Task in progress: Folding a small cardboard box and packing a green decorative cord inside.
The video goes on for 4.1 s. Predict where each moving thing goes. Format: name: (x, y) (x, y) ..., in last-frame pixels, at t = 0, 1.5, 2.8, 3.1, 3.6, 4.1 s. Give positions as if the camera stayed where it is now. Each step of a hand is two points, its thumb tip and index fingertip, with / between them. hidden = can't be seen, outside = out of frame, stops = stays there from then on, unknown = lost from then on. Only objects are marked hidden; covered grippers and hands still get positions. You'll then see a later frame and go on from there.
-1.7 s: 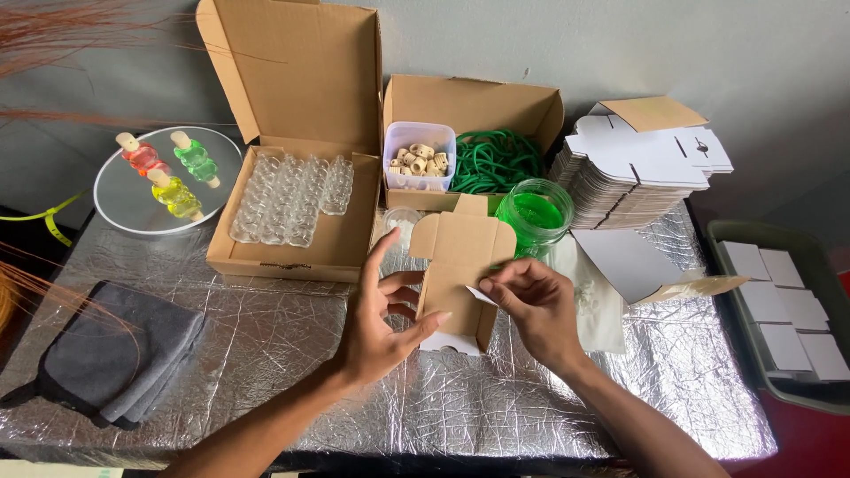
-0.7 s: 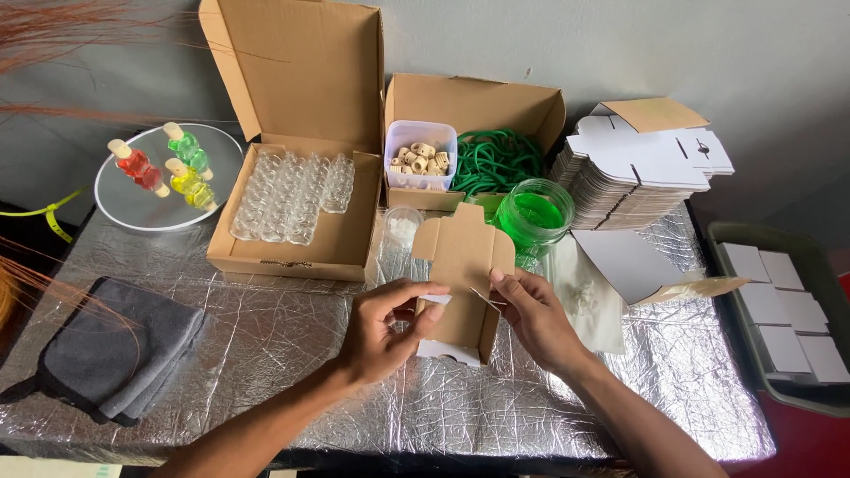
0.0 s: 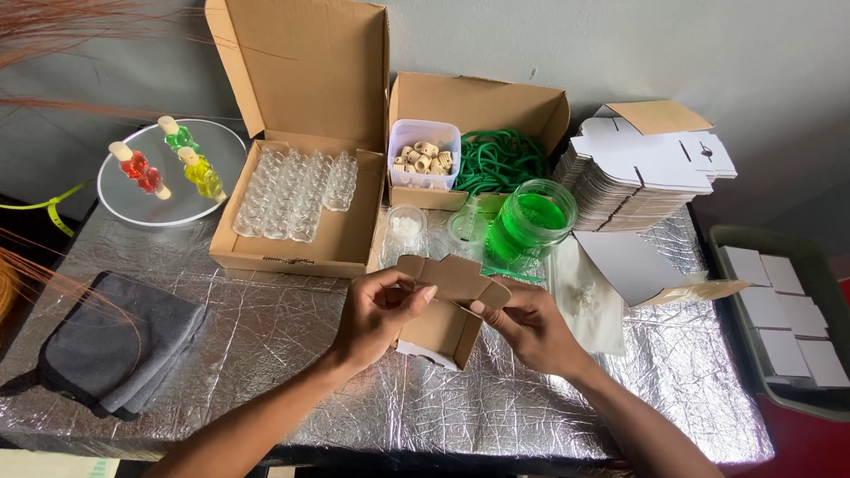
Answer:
small folding cardboard box: (444, 323) (466, 292) (450, 279) (453, 279) (400, 227) (428, 244)
left hand: (427, 294)/(421, 294) (453, 360)/(442, 267) (428, 314)/(418, 238) (431, 313)/(422, 243) (388, 271)/(353, 210) (415, 284)/(389, 228)
right hand: (477, 312)/(469, 321) (492, 279)/(487, 280) (463, 354)/(490, 256) (472, 320)/(492, 255) (508, 269)/(499, 236) (476, 297)/(471, 283)

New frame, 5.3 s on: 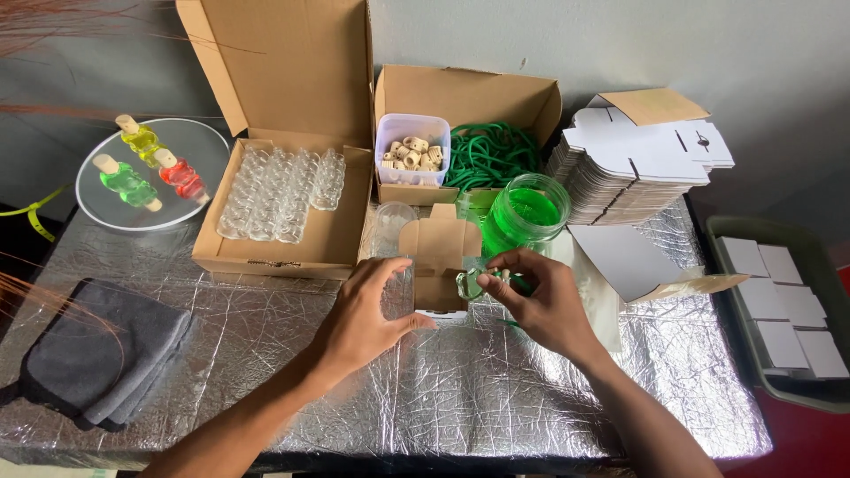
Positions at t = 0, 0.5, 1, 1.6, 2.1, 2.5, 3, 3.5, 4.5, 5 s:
small glass bottle with green cord: (473, 284) (441, 306) (424, 291) (430, 298) (432, 301) (432, 297) (436, 315) (435, 292) (430, 303) (433, 297)
left hand: (436, 322)/(409, 262) (437, 319)/(440, 282) (416, 294)/(428, 268) (417, 295)/(435, 274) (427, 299)/(443, 283) (428, 297)/(440, 281) (428, 315)/(446, 299) (437, 298)/(432, 272) (429, 319)/(437, 291) (430, 319)/(443, 306)
right hand: (482, 280)/(488, 271) (446, 309)/(450, 287) (457, 306)/(452, 295) (461, 302)/(446, 313) (460, 307)/(449, 302) (468, 296)/(463, 286) (459, 313)/(452, 303) (457, 287)/(453, 274) (443, 304)/(430, 291) (466, 292)/(456, 279)

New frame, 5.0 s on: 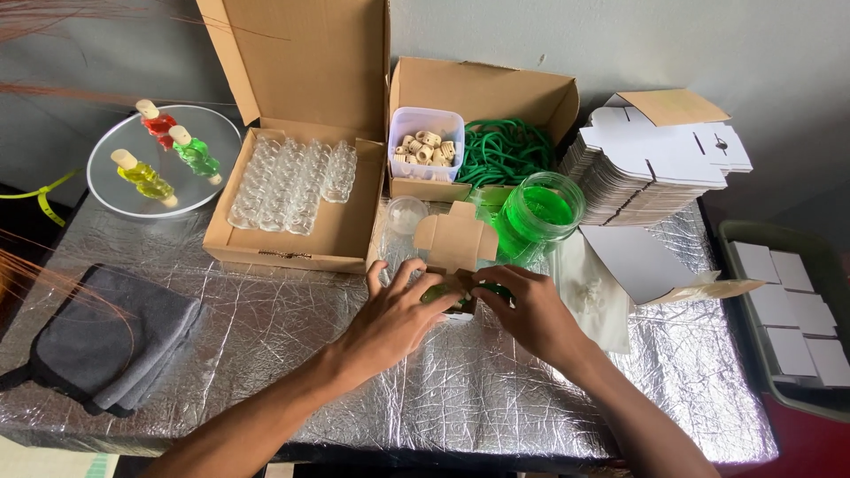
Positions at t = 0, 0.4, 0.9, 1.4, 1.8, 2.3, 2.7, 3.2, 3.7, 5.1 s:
left hand: (441, 316)/(454, 303) (438, 314)/(457, 304) (441, 312)/(456, 301) (446, 314)/(459, 309) (451, 319)/(459, 309) (453, 293)/(468, 262) (452, 286)/(459, 279) (449, 290)/(459, 284) (439, 295)/(451, 288) (443, 319)/(441, 316)
right hand: (479, 290)/(469, 276) (489, 282)/(475, 267) (489, 275)/(480, 262) (467, 282)/(452, 265) (480, 277)/(468, 263) (466, 289)/(451, 278) (471, 294)/(462, 276) (476, 295)/(461, 284) (464, 305)/(445, 298) (475, 312)/(457, 317)

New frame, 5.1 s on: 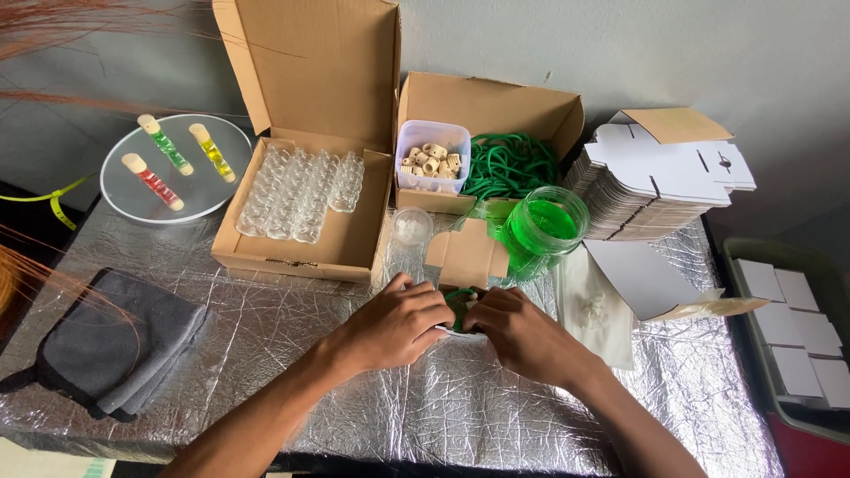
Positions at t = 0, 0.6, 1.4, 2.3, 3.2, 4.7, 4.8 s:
left hand: (448, 331)/(447, 328) (445, 329)/(444, 329) (446, 331)/(452, 325) (444, 339)/(455, 285) (445, 336)/(444, 296) (440, 337)/(427, 276) (438, 337)/(426, 278)
right hand: (481, 324)/(462, 329) (484, 303)/(476, 292) (482, 316)/(492, 325) (470, 355)/(473, 291) (478, 353)/(477, 290) (472, 349)/(491, 244) (473, 349)/(498, 241)

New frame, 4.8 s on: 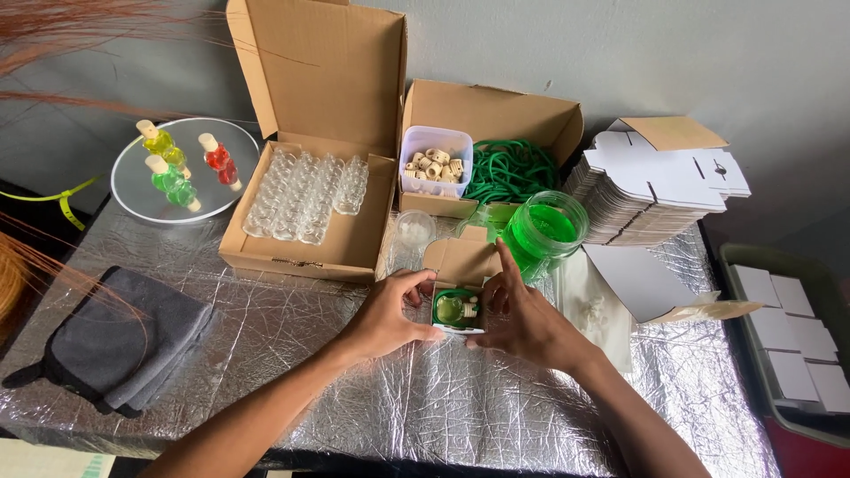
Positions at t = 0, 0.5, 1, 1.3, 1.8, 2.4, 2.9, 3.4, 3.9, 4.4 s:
small folding cardboard box: (458, 301) (459, 294) (460, 295) (459, 292) (453, 280) (455, 283) (455, 287) (457, 286) (457, 292) (455, 300)
small glass bottle with green cord: (453, 309) (453, 299) (456, 300) (456, 295) (451, 284) (451, 287) (452, 290) (453, 286) hidden hidden
left hand: (441, 336)/(429, 278) (447, 329)/(435, 285) (447, 324)/(436, 289) (445, 312)/(438, 277) (438, 301)/(412, 249) (442, 300)/(435, 268) (441, 306)/(438, 278) (445, 304)/(422, 245) (444, 311)/(454, 267) (441, 304)/(457, 263)
right hand: (475, 348)/(500, 243) (477, 332)/(508, 253) (472, 334)/(496, 270) (470, 324)/(493, 258) (465, 320)/(482, 256) (470, 320)/(485, 261) (462, 319)/(477, 266) (473, 313)/(486, 265) (471, 323)/(470, 280) (468, 316)/(452, 275)

